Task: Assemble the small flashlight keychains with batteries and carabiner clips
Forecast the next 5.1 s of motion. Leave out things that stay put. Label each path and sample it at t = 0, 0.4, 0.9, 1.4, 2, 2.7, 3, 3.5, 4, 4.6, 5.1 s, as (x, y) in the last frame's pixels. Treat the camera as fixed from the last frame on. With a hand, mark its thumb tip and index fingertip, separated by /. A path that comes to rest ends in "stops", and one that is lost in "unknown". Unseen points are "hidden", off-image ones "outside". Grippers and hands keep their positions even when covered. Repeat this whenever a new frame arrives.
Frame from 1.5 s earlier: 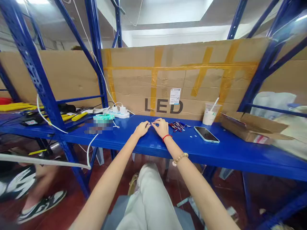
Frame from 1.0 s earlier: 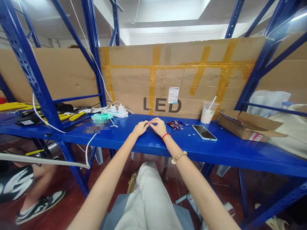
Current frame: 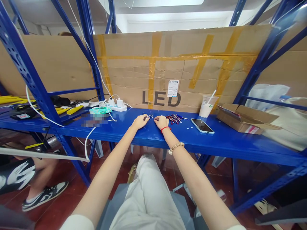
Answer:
silver mini flashlight body: hidden (147, 120) (146, 118) (146, 117) (146, 118) (150, 118) (153, 118) (148, 116) (143, 111) (146, 113) (143, 111)
left hand: (149, 118)/(148, 120) (149, 120)/(148, 121) (147, 119)/(148, 119) (148, 119)/(150, 117) (148, 119)/(150, 118) (151, 119)/(153, 118) (154, 119)/(156, 119) (149, 115)/(151, 117) (144, 110)/(147, 112) (146, 112)/(148, 115) (144, 109)/(142, 109)
right hand: (155, 120)/(154, 120) (152, 120)/(152, 119) (150, 116)/(150, 115) (149, 117)/(149, 116) (148, 118)/(149, 117) (152, 117)/(152, 118) (155, 117)/(157, 118) (149, 114)/(151, 115) (141, 107)/(146, 113) (147, 110)/(150, 115) (155, 109)/(156, 112)

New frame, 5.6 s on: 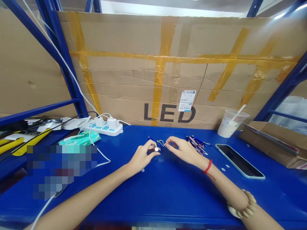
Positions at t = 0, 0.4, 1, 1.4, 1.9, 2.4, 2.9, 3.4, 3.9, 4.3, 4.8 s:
silver mini flashlight body: (156, 149) (157, 149) (158, 153) (159, 155) (158, 152) (158, 156) (159, 156) (157, 152) (144, 141) (166, 145) (164, 139)
small silver flashlight end cap: (165, 145) (162, 149) (162, 153) (162, 155) (162, 151) (163, 156) (162, 156) (161, 151) hidden hidden hidden
left hand: (160, 152)/(157, 149) (159, 151)/(161, 149) (159, 153)/(163, 152) (159, 156)/(165, 154) (159, 153)/(164, 151) (159, 157)/(162, 151) (160, 159)/(166, 155) (158, 155)/(163, 148) (146, 146)/(146, 140) (165, 149)/(167, 143) (167, 140)/(164, 136)
right hand: (167, 144)/(167, 147) (164, 149)/(166, 152) (162, 153)/(165, 156) (161, 157)/(170, 161) (161, 151)/(164, 148) (163, 153)/(165, 155) (159, 155)/(165, 159) (161, 150)/(164, 153) (215, 139)/(215, 141) (304, 141)/outside (285, 119)/(285, 122)

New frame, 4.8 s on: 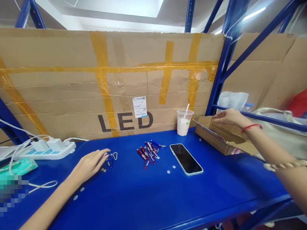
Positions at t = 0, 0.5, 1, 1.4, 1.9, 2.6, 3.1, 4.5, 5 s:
silver mini flashlight body: (106, 154) (99, 149) (100, 150) (101, 150) (105, 156) (118, 164) (128, 174) (130, 177) (129, 181)
small silver flashlight end cap: hidden hidden hidden hidden hidden (159, 134) (131, 173) (134, 176) (133, 180)
left hand: (108, 155)/(109, 149) (100, 152)/(101, 146) (103, 152)/(103, 148) (102, 154)/(104, 150) (106, 158)/(107, 155) (120, 168)/(121, 163) (129, 175)/(133, 174) (132, 178)/(133, 179) (130, 182)/(132, 181)

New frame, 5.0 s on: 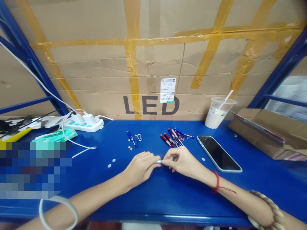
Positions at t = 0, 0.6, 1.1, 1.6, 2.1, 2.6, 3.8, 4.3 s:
silver mini flashlight body: (157, 162) (157, 157) (157, 161) (157, 166) (157, 165) (157, 161) (127, 128) (130, 136)
small silver flashlight end cap: (162, 162) (160, 157) (162, 161) (162, 167) (162, 164) (161, 161) (128, 125) (129, 132)
silver carabiner clip: (139, 137) (139, 137) (139, 137) (139, 137) (139, 137) (139, 137) (139, 138) (143, 143)
left hand: (159, 164)/(159, 163) (158, 158)/(161, 157) (160, 161)/(164, 164) (163, 168)/(163, 173) (161, 165)/(161, 170) (160, 161)/(161, 165) (131, 126)/(131, 131) (138, 133)/(136, 139)
right hand: (158, 162)/(165, 166) (157, 159)/(163, 164) (167, 159)/(164, 161) (168, 166)/(164, 165) (165, 162)/(163, 163) (163, 158)/(162, 161) (143, 137)/(143, 138) (146, 147)/(146, 146)

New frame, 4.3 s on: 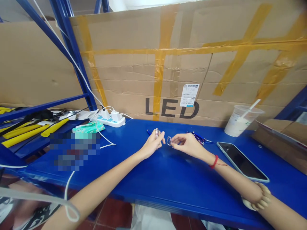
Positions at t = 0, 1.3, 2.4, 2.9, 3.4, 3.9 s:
silver mini flashlight body: (157, 133) (163, 136) (165, 140) (163, 139) (167, 142) (172, 146)
small silver flashlight end cap: (157, 129) (163, 132) (165, 134) (163, 134) (169, 139) (174, 145)
silver carabiner clip: (169, 141) (179, 141) (180, 146) (178, 146) (180, 143) (181, 140)
left hand: (166, 130)/(162, 136) (177, 139)/(165, 140) (179, 142)/(167, 142) (173, 140)/(165, 143) (174, 143)/(168, 147) (175, 147)/(174, 150)
right hand: (171, 145)/(170, 144) (180, 146)/(174, 141) (177, 146)/(176, 144) (176, 151)/(172, 147) (179, 146)/(175, 146) (181, 146)/(175, 142)

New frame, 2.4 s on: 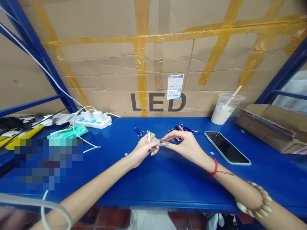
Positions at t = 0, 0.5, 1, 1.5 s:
silver mini flashlight body: (149, 138) (147, 137) (152, 140) (159, 143)
small silver flashlight end cap: (149, 132) (147, 132) (154, 136) (160, 141)
left hand: (163, 139)/(152, 140) (158, 137)/(150, 141) (159, 140)/(154, 145) (161, 144)/(161, 147)

